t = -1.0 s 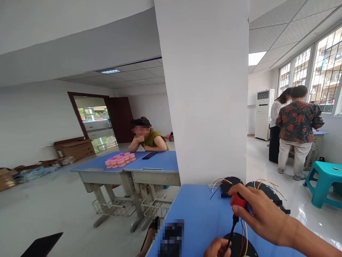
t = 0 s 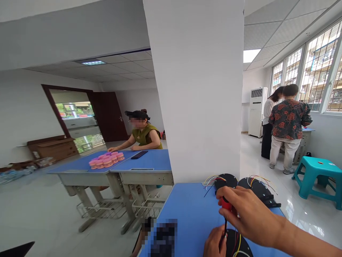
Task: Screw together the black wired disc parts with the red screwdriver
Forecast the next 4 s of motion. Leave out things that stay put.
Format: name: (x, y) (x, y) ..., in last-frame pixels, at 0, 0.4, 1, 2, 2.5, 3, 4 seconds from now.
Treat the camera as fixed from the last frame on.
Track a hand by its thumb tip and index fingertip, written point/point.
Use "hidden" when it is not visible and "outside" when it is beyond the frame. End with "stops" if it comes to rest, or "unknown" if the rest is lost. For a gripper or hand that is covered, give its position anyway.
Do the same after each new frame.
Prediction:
red-handled screwdriver: (226, 214) (228, 206) (230, 208) (227, 200) (227, 202) (227, 206) (228, 205)
black wired disc: (237, 245) (237, 244) (237, 245) (234, 240) stops
left hand: (221, 236)/(229, 227) (223, 231)/(231, 219) (221, 232)/(232, 223) unknown
right hand: (222, 208)/(217, 202) (227, 202)/(222, 201) (226, 200)/(227, 198) (224, 199)/(224, 195) (224, 196)/(224, 194) (224, 193)/(225, 195) (225, 197)/(224, 195)

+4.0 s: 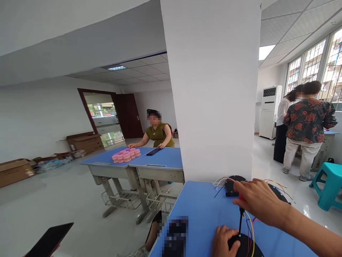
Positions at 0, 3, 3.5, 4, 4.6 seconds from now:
red-handled screwdriver: (242, 209) hidden hidden (247, 232) (266, 219)

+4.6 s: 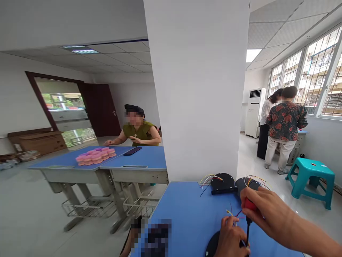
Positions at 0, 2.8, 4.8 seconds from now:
black wired disc: (224, 247) hidden (232, 246)
right hand: (245, 206)/(247, 212) (242, 202)/(248, 200) (248, 201)/(251, 202)

